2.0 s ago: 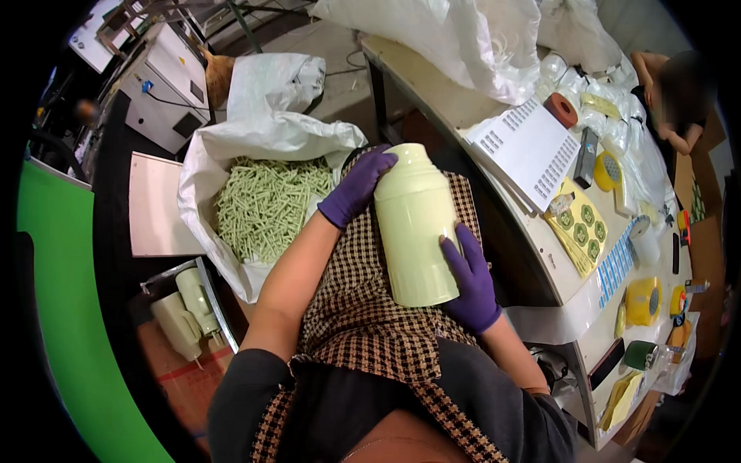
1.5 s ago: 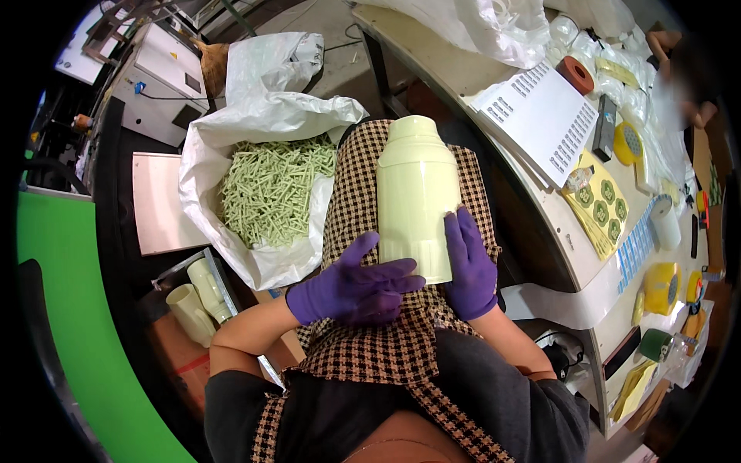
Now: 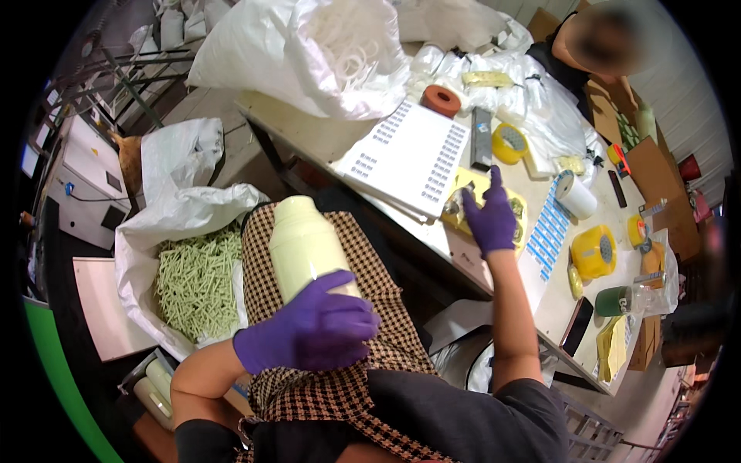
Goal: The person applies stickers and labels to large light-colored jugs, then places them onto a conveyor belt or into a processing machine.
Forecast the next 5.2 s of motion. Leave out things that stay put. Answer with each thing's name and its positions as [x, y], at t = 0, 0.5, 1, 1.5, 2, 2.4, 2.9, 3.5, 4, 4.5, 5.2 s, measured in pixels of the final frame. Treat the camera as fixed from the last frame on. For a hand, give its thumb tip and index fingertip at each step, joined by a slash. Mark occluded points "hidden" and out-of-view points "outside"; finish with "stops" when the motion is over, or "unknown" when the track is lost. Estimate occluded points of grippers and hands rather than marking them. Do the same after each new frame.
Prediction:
pale green plastic jug: [310, 255] [314, 263] [314, 263] [314, 263] [314, 263] [317, 276] [279, 310] [289, 303] [321, 285] [321, 285] [316, 289]
green flower-shaped sticker: hidden hidden hidden hidden [531, 169] [458, 231] [291, 326] [316, 301] hidden hidden hidden
crumpled wad of clear tape: [491, 193] [520, 186] hidden hidden hidden hidden hidden hidden hidden hidden hidden
left hand: [361, 352]/[371, 337] [435, 322]/[439, 309] [469, 246]/[484, 221] [464, 245]/[481, 224] [467, 244]/[482, 223] [353, 178]/[340, 164] [245, 232]/[258, 237] [265, 225]/[275, 222] [349, 212]/[353, 191] [404, 224]/[410, 214] [293, 228]/[295, 208]
right hand: [464, 195]/[489, 170] [517, 192]/[518, 184] [508, 237]/[511, 220] [497, 224]/[498, 209] [531, 187]/[526, 176] [468, 262]/[472, 234] [343, 329]/[327, 316] [383, 307]/[366, 285] [454, 238]/[457, 219] [438, 215]/[442, 207] [367, 275]/[348, 262]

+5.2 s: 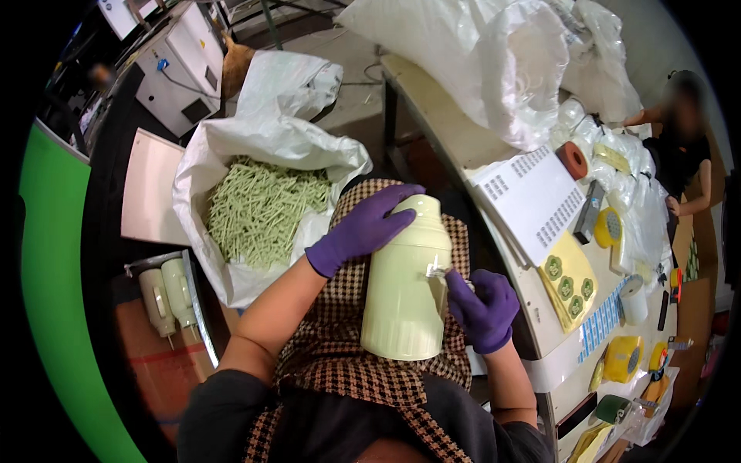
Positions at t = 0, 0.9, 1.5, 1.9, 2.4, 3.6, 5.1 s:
pale green plastic jug: [408, 280] [404, 290] [432, 306] [453, 316] [659, 241] [673, 166] [673, 166]
green flower-shaped sticker: hidden hidden hidden hidden [676, 253] [659, 213] hidden
small clear logo label: [437, 272] [416, 270] [424, 293] [463, 321] hidden hidden hidden
left hand: [412, 213]/[419, 194] [419, 259]/[427, 197] [404, 302]/[445, 214] [451, 319]/[501, 265] [377, 258]/[388, 236] [301, 229]/[314, 219] [186, 291]/[186, 291]
right hand: [459, 289]/[455, 272] [442, 295]/[425, 274] [553, 268]/[566, 241] [499, 257]/[491, 232] [623, 288]/[623, 266] [373, 287]/[366, 275] [380, 277]/[373, 270]

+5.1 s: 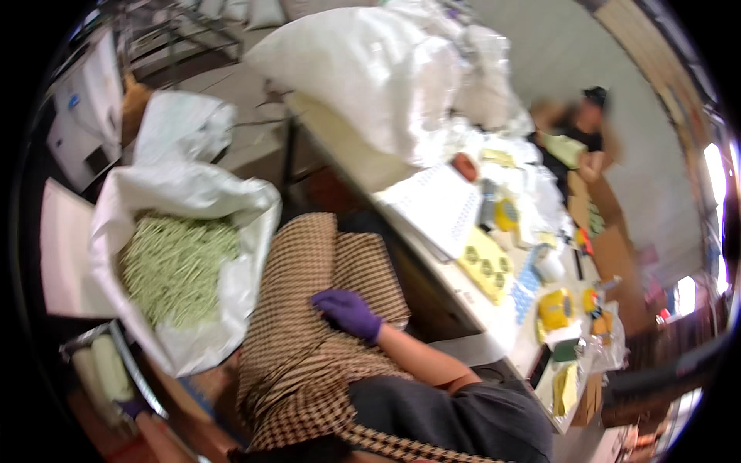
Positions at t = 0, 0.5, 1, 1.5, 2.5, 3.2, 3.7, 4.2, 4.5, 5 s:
pale green plastic jug: [112, 369] [273, 394] [445, 294] [293, 353] [271, 230] [340, 255] [385, 296] [427, 281] [437, 275] [403, 291]
left hand: [125, 367]/[124, 368] [216, 380]/[199, 335] [288, 333]/[272, 280] [293, 314]/[237, 259] [233, 291]/[204, 289] [255, 308]/[238, 292] [262, 310]/[242, 264] [302, 319]/[279, 276] [311, 315]/[287, 276] [303, 325]/[290, 270]
right hand: [323, 306]/[313, 302] [293, 349]/[273, 324] [297, 316]/[288, 309] [373, 309]/[371, 289] [419, 171]/[421, 160] [417, 107]/[425, 111] [272, 327]/[268, 313] [274, 319]/[269, 309] [279, 322]/[272, 305] [294, 338]/[281, 319]

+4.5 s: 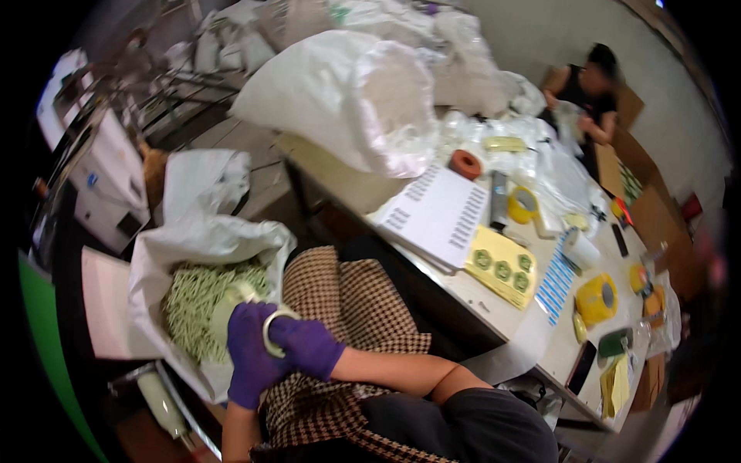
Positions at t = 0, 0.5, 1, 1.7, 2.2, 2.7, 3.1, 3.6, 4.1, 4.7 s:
pale green plastic jug: [249, 318] [248, 319] [322, 302] [343, 307] [351, 310] [286, 286] [343, 316] stops
small blue label: hidden hidden hidden [445, 287] [352, 263] hidden hidden hidden hidden hidden
left hand: [302, 344]/[273, 310] [301, 353]/[277, 305] [342, 379]/[358, 377] [350, 374]/[379, 381] [350, 374]/[376, 377] [194, 252]/[208, 230] [305, 250]/[300, 237] [333, 394]/[342, 393] [350, 391]/[360, 386] [346, 395]/[357, 362]
right hand: [281, 352]/[272, 337] [294, 365]/[278, 349] [547, 320]/[557, 307] [456, 287]/[457, 286] [353, 266]/[360, 259] [398, 288]/[406, 255] [377, 343]/[370, 314] [381, 350]/[369, 322] [387, 352]/[366, 326] [380, 351]/[367, 321]

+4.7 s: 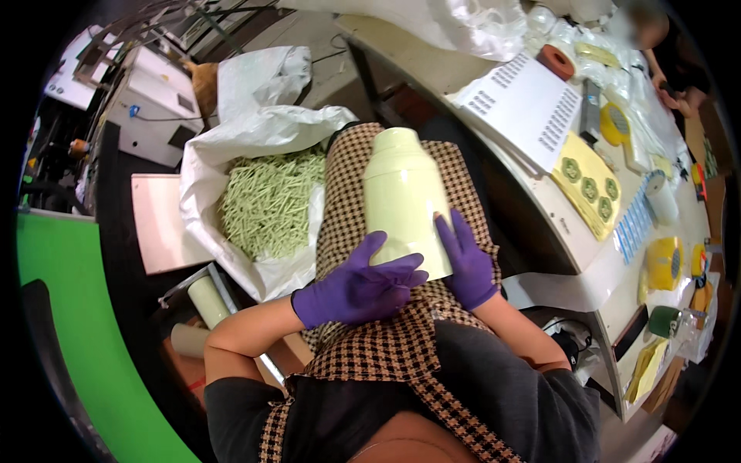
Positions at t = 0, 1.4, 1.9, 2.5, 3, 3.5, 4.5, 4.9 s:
pale green plastic jug: [406, 206] [411, 212] [407, 211] [373, 230] [379, 231] [406, 219] [424, 209] [424, 209]
green flower-shaped sticker: hidden hidden [521, 239] [413, 244] [408, 236] hidden hidden hidden
left hand: [401, 302]/[420, 264] [569, 165]/[587, 151] [454, 107]/[429, 100] [324, 147]/[357, 138] [334, 149]/[360, 144] [394, 137]/[388, 138] [488, 144]/[496, 116] [486, 147]/[499, 117]
right hand: [446, 253]/[437, 216] [586, 191]/[593, 183] [526, 223]/[525, 222] [416, 225]/[414, 218] [411, 239]/[426, 189] [510, 252]/[512, 222] [615, 151]/[613, 132] [517, 102]/[516, 95]

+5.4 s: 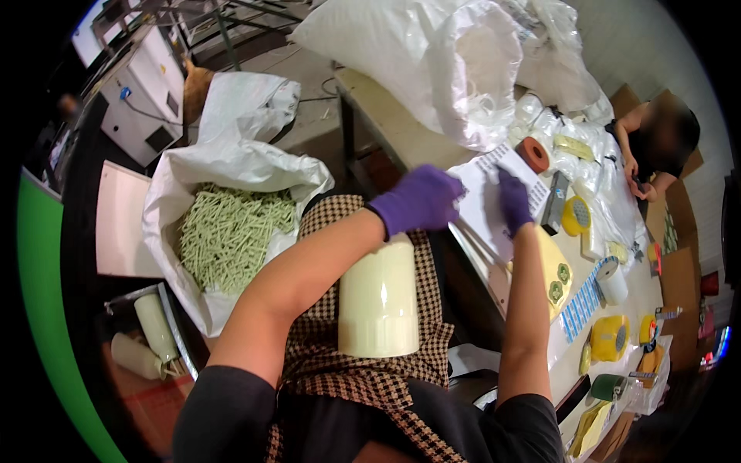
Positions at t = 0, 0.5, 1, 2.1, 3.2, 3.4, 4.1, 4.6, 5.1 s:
pale green plastic jug: [377, 292] [373, 304] [374, 307] [465, 280] hidden hidden [628, 226] stops
pale green plastic jug: [155, 328] [155, 328] [155, 328] [155, 328] [154, 327] [153, 328] [173, 329] [223, 320] [226, 290]
small clear logo label: hidden [393, 301] [388, 287] hidden hidden hidden hidden hidden hidden
left hand: [450, 205]/[454, 191] [372, 235]/[382, 212] [393, 272]/[394, 208] [402, 295]/[418, 232] [170, 347]/[174, 345] [155, 351]/[163, 345] [170, 353]/[128, 312] [285, 346]/[268, 297] [261, 306]/[249, 279]
right hand: [501, 176]/[498, 165] [416, 318]/[406, 301] [410, 307]/[396, 293] [547, 262]/[531, 242] [499, 256]/[495, 243] [463, 271]/[455, 261] [308, 345]/[289, 338] [291, 348]/[272, 330] [270, 330]/[255, 305]

